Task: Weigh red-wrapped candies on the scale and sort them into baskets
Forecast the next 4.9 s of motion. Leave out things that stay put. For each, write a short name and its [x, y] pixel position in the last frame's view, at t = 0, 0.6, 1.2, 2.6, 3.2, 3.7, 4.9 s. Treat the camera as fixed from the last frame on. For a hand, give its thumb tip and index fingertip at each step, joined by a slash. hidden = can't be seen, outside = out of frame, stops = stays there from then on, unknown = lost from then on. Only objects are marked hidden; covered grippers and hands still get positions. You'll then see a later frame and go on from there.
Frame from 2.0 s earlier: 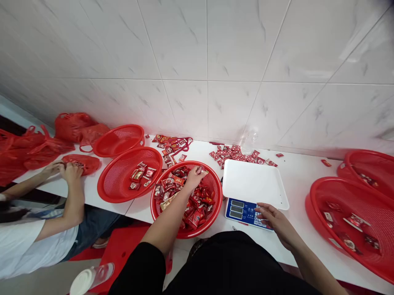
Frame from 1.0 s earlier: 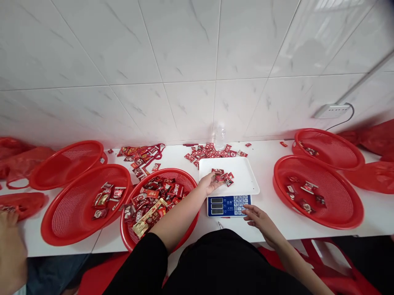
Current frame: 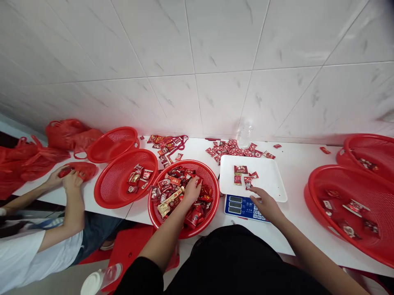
left hand: [200, 184]/[201, 179] [212, 193]/[208, 189] [211, 172]/[209, 174] [208, 196]/[207, 186] [212, 197]/[210, 189] [211, 196]/[210, 189] [211, 194]/[210, 186]
right hand: [252, 196]/[248, 189] [255, 210]/[251, 203] [255, 210]/[251, 203] [248, 190]/[248, 179] [234, 191]/[232, 181] [243, 192]/[239, 184] [259, 190]/[256, 178]

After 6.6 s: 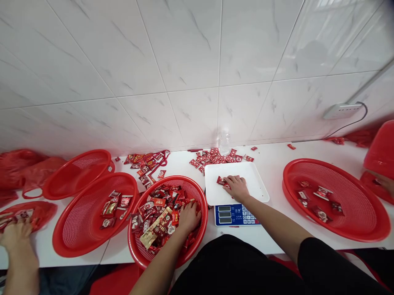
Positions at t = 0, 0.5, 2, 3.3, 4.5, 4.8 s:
bunch of small red-wrapped candies: [226, 182] [225, 181] [238, 196] [232, 224] stops
left hand: [200, 211]/[198, 203] [199, 211]/[198, 204] [199, 211]/[198, 204] [223, 212]/[226, 207] [221, 214]/[224, 206] [223, 215]/[226, 211]
right hand: [224, 186]/[223, 179] [229, 181]/[229, 176] [236, 183]/[231, 184] [228, 212]/[223, 207] [227, 213]/[221, 206] [226, 216]/[221, 210]

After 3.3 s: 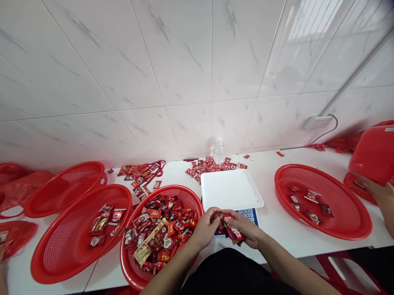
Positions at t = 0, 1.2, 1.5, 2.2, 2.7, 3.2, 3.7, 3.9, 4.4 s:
bunch of small red-wrapped candies: [230, 229] [229, 229] [228, 231] [243, 216] [253, 215] [265, 214] [270, 212] [265, 212] [273, 208]
left hand: [221, 218]/[223, 213] [219, 220]/[222, 212] [221, 222]/[224, 217] [208, 224]/[199, 206] [208, 228]/[198, 210] [209, 226]/[199, 208] [208, 221]/[198, 210] [201, 216]/[201, 213] [197, 223]/[197, 215]
right hand: [226, 218]/[221, 213] [224, 218]/[219, 213] [224, 221]/[219, 217] [240, 204]/[235, 203] [248, 201]/[245, 203] [259, 201]/[253, 204] [265, 199]/[260, 201] [262, 199]/[257, 201] [270, 195]/[265, 192]

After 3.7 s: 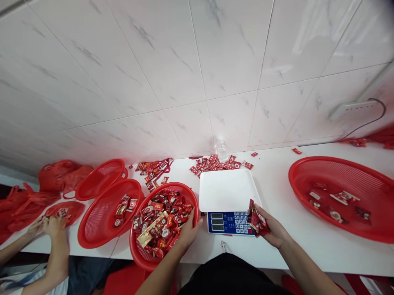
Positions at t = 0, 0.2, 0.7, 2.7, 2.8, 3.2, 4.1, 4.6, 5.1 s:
bunch of small red-wrapped candies: [257, 220] [252, 219] [256, 217] [280, 211] stops
large flat red packet: hidden hidden hidden hidden hidden hidden [180, 199] [209, 215] [210, 217]
left hand: [200, 219]/[194, 207] [194, 214]/[196, 210] [192, 219]/[194, 211] [189, 214]/[187, 200] [189, 214]/[189, 200] [190, 213]/[191, 204] [178, 192]/[181, 191] [207, 205]/[212, 203] [210, 215]/[211, 213]
right hand: [255, 206]/[251, 206] [251, 205]/[247, 206] [258, 203]/[254, 199] unknown

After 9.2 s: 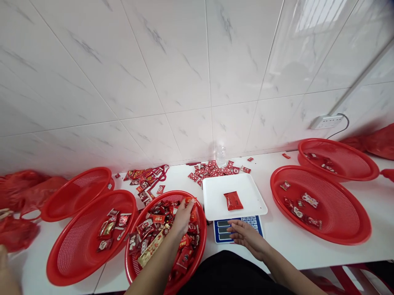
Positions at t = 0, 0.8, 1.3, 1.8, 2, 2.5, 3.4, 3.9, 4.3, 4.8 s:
small orange-red candy packets: [190, 202] [220, 199] [224, 204] [221, 200] stops
orange-red candy packet: [191, 205] [227, 209] [233, 212] [231, 213] [227, 214] stops
left hand: [195, 200]/[195, 201] [223, 199]/[222, 201] [223, 198]/[222, 199] [202, 199]/[202, 198] [195, 206]/[195, 204] [196, 221]/[192, 210] [196, 221]/[190, 209] [194, 219]/[189, 210] [189, 228]/[190, 221] [187, 210]/[190, 208]
right hand: [232, 222]/[229, 223] [226, 211]/[228, 215] [232, 217]/[232, 219] [231, 218]/[231, 215] [231, 218]/[232, 212] [233, 221]/[232, 219] [236, 229]/[234, 227] stops

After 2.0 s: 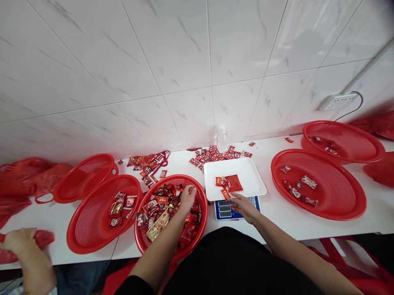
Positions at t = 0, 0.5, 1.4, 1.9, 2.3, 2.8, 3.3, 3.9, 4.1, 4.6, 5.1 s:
pinkish-red candy packet: hidden hidden hidden hidden hidden [189, 191] [217, 190] stops
small red and white candy: hidden hidden hidden hidden hidden hidden hidden hidden hidden [194, 198] [214, 182]
left hand: [195, 188]/[195, 187] [196, 202]/[193, 193] [196, 201]/[191, 191] [194, 200]/[189, 193] [190, 207]/[191, 202] [187, 192]/[190, 190] [205, 192]/[207, 188] [200, 206]/[198, 200] [198, 203]/[195, 197] [196, 197]/[196, 197] [218, 187]/[215, 178]
right hand: [230, 198]/[231, 193] [231, 201]/[230, 199] [234, 207]/[232, 206] [234, 208]/[233, 206] [234, 209]/[233, 207] [233, 208]/[232, 206] [234, 206]/[233, 205] [233, 205]/[232, 201] [232, 208]/[231, 206] stops

